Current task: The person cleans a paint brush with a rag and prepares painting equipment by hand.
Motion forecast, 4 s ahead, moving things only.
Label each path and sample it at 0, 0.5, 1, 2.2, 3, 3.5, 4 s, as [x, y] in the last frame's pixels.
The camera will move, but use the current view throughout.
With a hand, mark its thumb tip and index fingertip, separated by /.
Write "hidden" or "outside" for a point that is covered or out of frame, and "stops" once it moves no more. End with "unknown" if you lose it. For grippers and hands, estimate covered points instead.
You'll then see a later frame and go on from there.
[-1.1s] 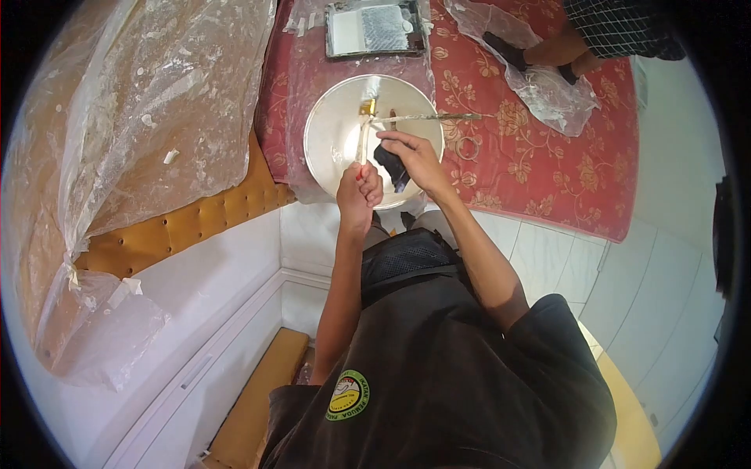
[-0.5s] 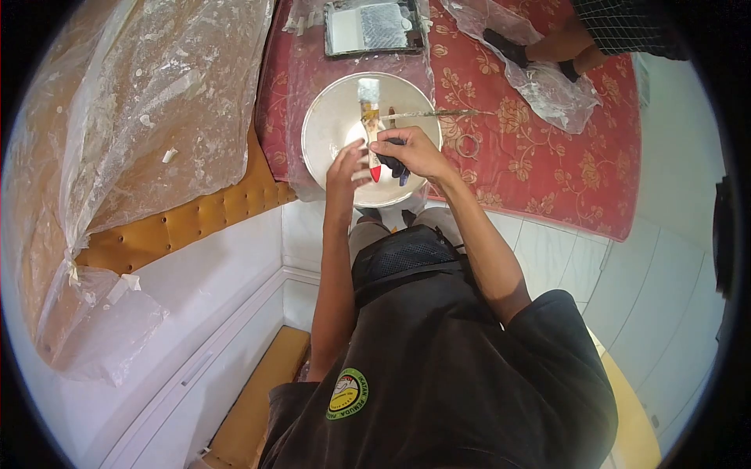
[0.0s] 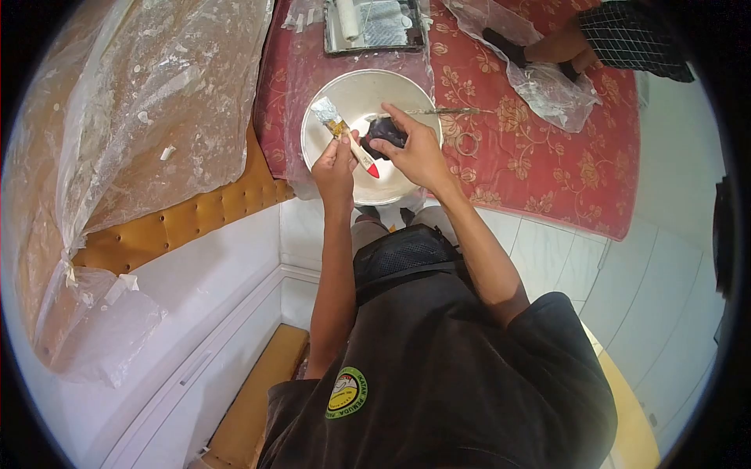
paint brush with red-tipped handle: [345, 136] [304, 128] [279, 147] [375, 149] [360, 158] [368, 145] [377, 129]
black rag: [384, 136] [385, 176] [348, 209] [301, 138] stops
left hand: [344, 137]/[350, 129] [301, 130]/[307, 122] [276, 149]/[285, 141] [288, 179]/[294, 178] [305, 314]/[301, 314] [321, 318]/[324, 319] [328, 215]/[341, 208]
right hand: [376, 141]/[376, 125] [381, 176]/[374, 166] [333, 194]/[327, 187] [374, 158]/[381, 160] [366, 161]/[370, 159] [364, 156]/[365, 154] [376, 127]/[377, 130]

